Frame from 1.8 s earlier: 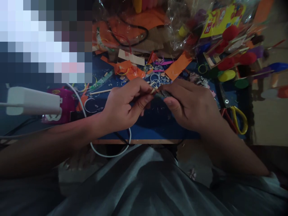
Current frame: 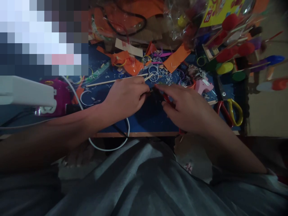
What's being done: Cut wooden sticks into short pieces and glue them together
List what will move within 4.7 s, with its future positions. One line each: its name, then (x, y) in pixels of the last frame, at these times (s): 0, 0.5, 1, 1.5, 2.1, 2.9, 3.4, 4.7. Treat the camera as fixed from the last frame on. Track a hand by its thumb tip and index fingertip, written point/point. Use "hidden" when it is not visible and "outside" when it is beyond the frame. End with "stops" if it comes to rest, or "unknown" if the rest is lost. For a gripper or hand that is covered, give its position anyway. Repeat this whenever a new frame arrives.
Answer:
red utility knife: (167, 98) (168, 98) (169, 100) (176, 98) (170, 106) (168, 106) (162, 101) (159, 101)
left hand: (145, 93)/(146, 95) (144, 96)/(149, 96) (145, 96)/(147, 97) (146, 95)/(145, 98) (145, 96)/(143, 100) (145, 96)/(144, 99) (145, 96)/(145, 96) (143, 95)/(142, 100)
right hand: (164, 101)/(151, 87) (167, 101)/(154, 87) (166, 103)/(162, 94) (175, 101)/(166, 87) (171, 110)/(163, 91) (168, 111)/(161, 93) (167, 115)/(159, 96) (166, 115)/(158, 96)

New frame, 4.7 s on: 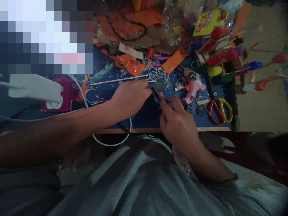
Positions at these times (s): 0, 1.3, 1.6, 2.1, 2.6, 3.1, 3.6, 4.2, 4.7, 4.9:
red utility knife: (159, 99) (166, 104) (171, 105) (175, 106) (175, 107) (172, 99) (169, 101) stops
left hand: (143, 93)/(143, 99) (144, 93)/(144, 95) (141, 92)/(151, 74) (151, 89)/(158, 75) (153, 93)/(159, 95) (145, 94)/(146, 92) (145, 94)/(146, 95) stops
right hand: (165, 112)/(158, 95) (167, 107)/(161, 99) (172, 108)/(165, 100) (176, 106)/(167, 99) (175, 107)/(165, 101) (172, 104)/(166, 90) (168, 106)/(162, 92) stops

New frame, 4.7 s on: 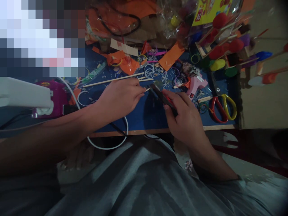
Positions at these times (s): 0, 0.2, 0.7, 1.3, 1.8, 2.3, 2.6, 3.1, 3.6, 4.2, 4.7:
red utility knife: (166, 101) (166, 101) (164, 102) (158, 101) (159, 101) (158, 100) (158, 101) (158, 102) (155, 100) (157, 101) (155, 100)
right hand: (167, 106)/(160, 91) (167, 106)/(160, 92) (165, 108)/(159, 93) (164, 111)/(154, 96) (163, 108)/(154, 93) (162, 105)/(153, 92) (161, 108)/(154, 94) (163, 109)/(155, 95) (160, 105)/(152, 90) (162, 108)/(154, 93) (160, 107)/(153, 92)

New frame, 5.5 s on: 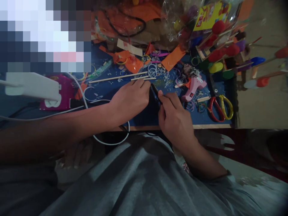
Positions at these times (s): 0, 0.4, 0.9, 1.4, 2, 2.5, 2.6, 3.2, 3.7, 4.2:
red utility knife: (158, 99) (157, 96) (158, 97) (159, 97) (156, 94) (159, 98) (159, 98) (155, 94) (164, 96) hidden
thin wooden stick: hidden hidden hidden hidden hidden hidden hidden hidden (148, 84) (152, 79)
left hand: (144, 93)/(144, 93) (143, 92)/(143, 94) (146, 90)/(145, 92) (146, 89)/(145, 90) (147, 87)/(145, 91) (146, 90)/(145, 91) (146, 91)/(145, 90) (141, 91)/(143, 90) (140, 87)/(140, 90) (146, 85)/(149, 85)
right hand: (163, 105)/(156, 92) (161, 101)/(154, 88) (163, 104)/(156, 88) (163, 104)/(155, 90) (161, 100)/(153, 86) (164, 104)/(157, 90) (164, 105)/(157, 91) (160, 100)/(153, 88) (166, 99)/(159, 85) unknown

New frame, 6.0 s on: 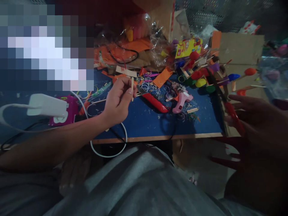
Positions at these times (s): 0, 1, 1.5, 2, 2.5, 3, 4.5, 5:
red and yellow scissors: (227, 105) (146, 89) (147, 90) (146, 89) (147, 93) (146, 93) (149, 93) (149, 93)
thin wooden stick: (132, 89) (133, 89) (137, 88) (137, 87) (135, 89) (135, 90) (138, 91) (139, 91)
left hand: (134, 88)/(134, 90) (131, 87)/(136, 96) (133, 90)/(136, 98) (133, 90)/(136, 99) (134, 89)/(137, 95) (133, 89)/(138, 96) (136, 93)/(138, 102) (134, 94)/(138, 102)
right hand: (220, 114)/(222, 99) (150, 113)/(144, 87) (151, 115)/(144, 87) (153, 112)/(143, 86) (154, 111)/(143, 87) (156, 112)/(147, 87) (154, 114)/(144, 92) (154, 113)/(145, 91)

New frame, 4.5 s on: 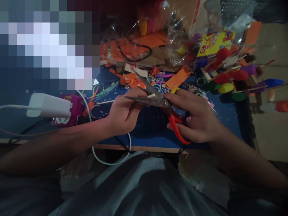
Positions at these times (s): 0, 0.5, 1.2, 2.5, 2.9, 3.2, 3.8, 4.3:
red and yellow scissors: (167, 106) (167, 106) (167, 106) (165, 105) (166, 102) (167, 104) (172, 108) (177, 100)
left hand: (147, 101)/(147, 110) (144, 100)/(148, 109) (146, 99)/(149, 109) (142, 96)/(148, 99) (143, 95)/(145, 103) (144, 95)/(146, 103) (146, 95)/(150, 103) (146, 94)/(147, 104)
right hand: (166, 125)/(157, 98) (165, 123)/(157, 97) (166, 124)/(157, 96) (166, 121)/(157, 94) (167, 118)/(158, 95) (167, 120)/(157, 95) (170, 124)/(158, 100) (170, 114)/(162, 90)

